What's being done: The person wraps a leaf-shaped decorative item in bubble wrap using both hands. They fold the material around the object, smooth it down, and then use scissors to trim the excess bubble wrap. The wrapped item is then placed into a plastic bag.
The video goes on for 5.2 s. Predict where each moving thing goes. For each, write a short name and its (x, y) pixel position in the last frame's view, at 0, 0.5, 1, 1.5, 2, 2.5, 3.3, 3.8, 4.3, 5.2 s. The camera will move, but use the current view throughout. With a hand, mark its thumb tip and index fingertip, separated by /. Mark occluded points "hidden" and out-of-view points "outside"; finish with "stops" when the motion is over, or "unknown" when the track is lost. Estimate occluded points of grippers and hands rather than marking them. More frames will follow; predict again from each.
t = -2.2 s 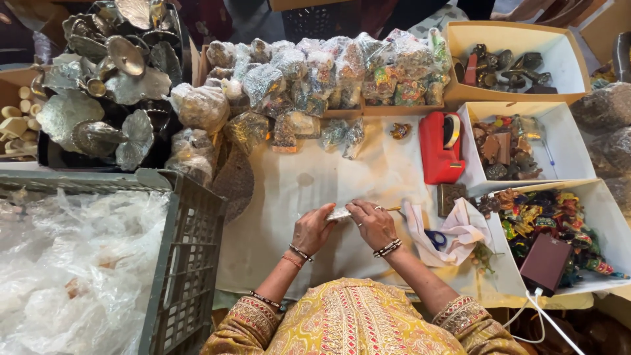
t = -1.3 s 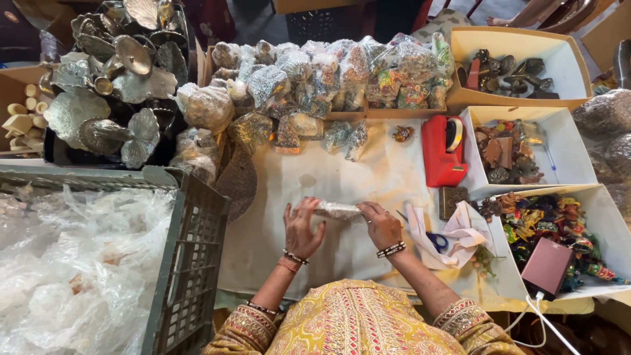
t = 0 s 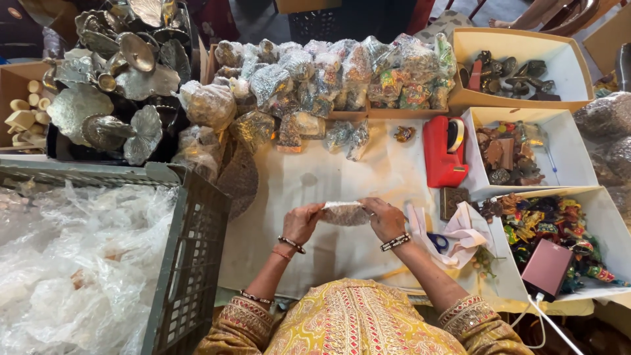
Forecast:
leaf-shaped metal ornament with stem handle: (344, 213) (350, 191) (365, 198) (357, 215) (353, 233) (343, 229) (331, 232) (324, 238) (320, 242) (323, 246)
bubble wrap sheet: (344, 212) (351, 190) (366, 197) (363, 213) (356, 232) (348, 228) (345, 229) (338, 234) (332, 237) (336, 241)
left hand: (321, 211)/(324, 206) (332, 200)/(339, 188) (360, 209)/(364, 182) (369, 231)/(367, 195) (354, 236)/(349, 191) (340, 208)/(336, 218) (342, 231)/(339, 219) (343, 231)/(343, 219) (350, 231)/(346, 229) (349, 231)/(346, 231)
right hand: (374, 214)/(360, 201) (370, 196)/(364, 185) (370, 214)/(378, 193) (355, 210)/(349, 201) (345, 236)/(332, 218) (362, 234)/(358, 223) (371, 229)/(372, 222) (361, 225)/(358, 224) (358, 228)/(357, 227) (370, 226)/(373, 223)

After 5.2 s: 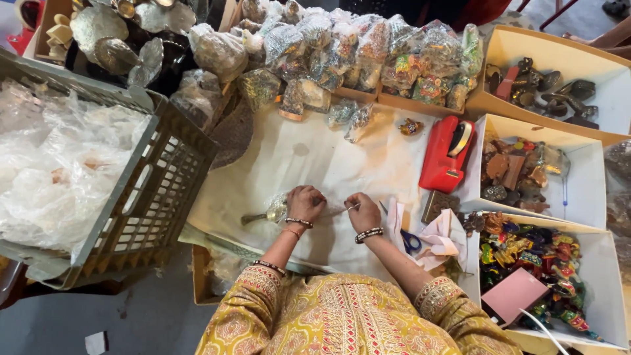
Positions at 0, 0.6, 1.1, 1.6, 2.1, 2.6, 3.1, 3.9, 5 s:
right hand: (346, 202)/(350, 201) (341, 215)/(331, 204) (433, 175)/(432, 172) (455, 164)/(458, 165) (461, 166)/(463, 171) (448, 182)/(445, 188) (429, 192)/(427, 187) (330, 199)/(332, 206) (331, 217)/(338, 225)

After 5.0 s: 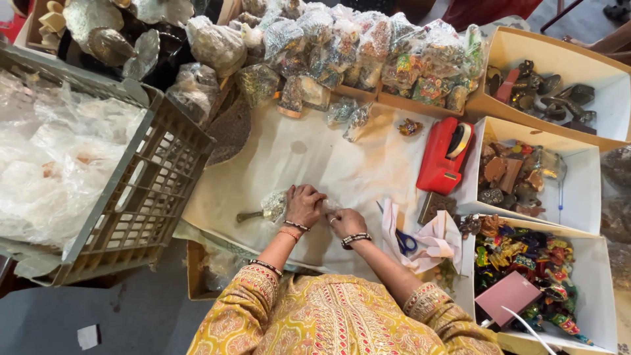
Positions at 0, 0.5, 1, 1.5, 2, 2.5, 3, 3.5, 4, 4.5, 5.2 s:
leaf-shaped metal ornament with stem handle: (291, 206) (292, 206) (299, 207) (325, 208) stops
bubble wrap sheet: (299, 205) (299, 205) (302, 207) (328, 207) stops
left hand: (321, 201)/(325, 200) (321, 201)/(324, 187) (281, 230)/(268, 197) (308, 223)/(299, 204) (296, 226)/(298, 219) (300, 226)/(293, 221) (288, 221)/(283, 211) (287, 228)/(288, 224) (299, 224)/(299, 223) (290, 216)/(292, 213) (290, 223)/(289, 219)
right hand: (329, 215)/(335, 223) (336, 217)/(333, 204) (338, 221)/(337, 215) (339, 212)/(337, 205) (308, 226)/(303, 215) (298, 214)/(307, 212) (302, 211)/(308, 210) (306, 220)/(309, 211) (305, 212)/(309, 210) (354, 208)/(348, 197) (403, 249)/(407, 234)

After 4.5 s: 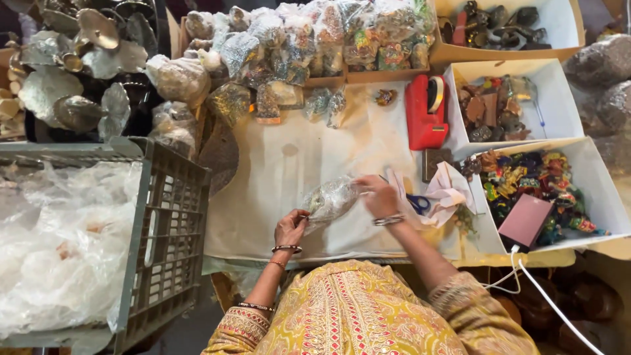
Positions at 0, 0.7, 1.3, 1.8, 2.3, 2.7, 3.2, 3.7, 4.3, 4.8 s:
blue-handled scissors: (411, 199) (409, 199) (437, 184) (349, 230) (333, 225) (339, 231) (324, 223) (352, 219) (395, 198) (391, 200)
left hand: (306, 219)/(307, 215) (309, 225)/(307, 222) (315, 234)/(308, 214) (307, 223)/(308, 219) (304, 222)/(304, 220) (292, 221)/(293, 217) (293, 227)/(294, 222) (253, 213)/(253, 206) (234, 218)/(231, 216) (304, 222)/(303, 212)
right hand: (365, 189)/(356, 181) (421, 213)/(419, 197) (438, 199)/(451, 182) (359, 244)/(360, 213) (345, 235)/(342, 216) (353, 242)/(348, 222) (339, 233)/(335, 212) (357, 226)/(358, 207) (404, 211)/(411, 193) (325, 237)/(317, 221)

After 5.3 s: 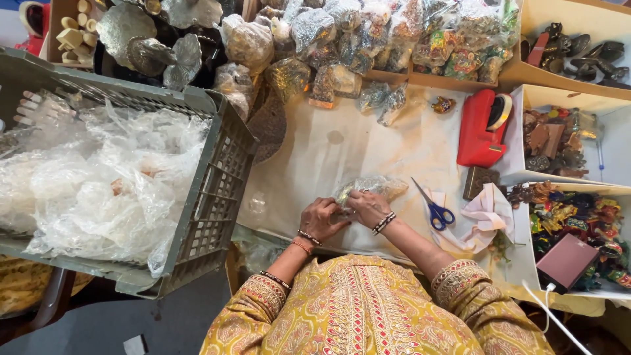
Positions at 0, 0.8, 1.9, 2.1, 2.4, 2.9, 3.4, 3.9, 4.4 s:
right hand: (350, 214)/(351, 207) (347, 208)/(345, 194) (349, 207)/(346, 196) (358, 196)/(350, 184) (355, 211)/(348, 201) (349, 209)/(348, 205) (348, 208)/(348, 204) (390, 192)/(388, 186) (499, 165)/(498, 164)

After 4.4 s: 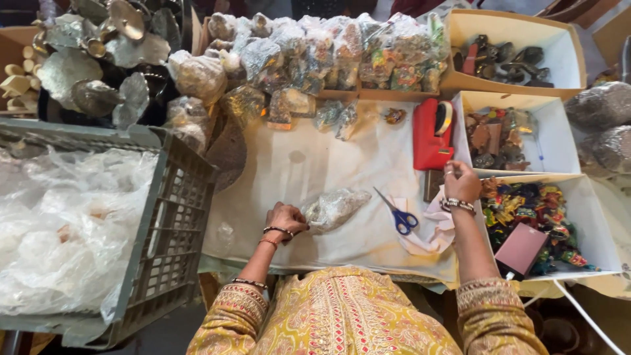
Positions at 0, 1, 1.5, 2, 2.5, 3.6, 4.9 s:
right hand: (448, 165)/(448, 163) (446, 139)/(446, 143) (444, 157)/(446, 159) (447, 161)/(447, 164) (351, 213)/(350, 215) (310, 222)/(315, 224) (312, 229)/(322, 233)

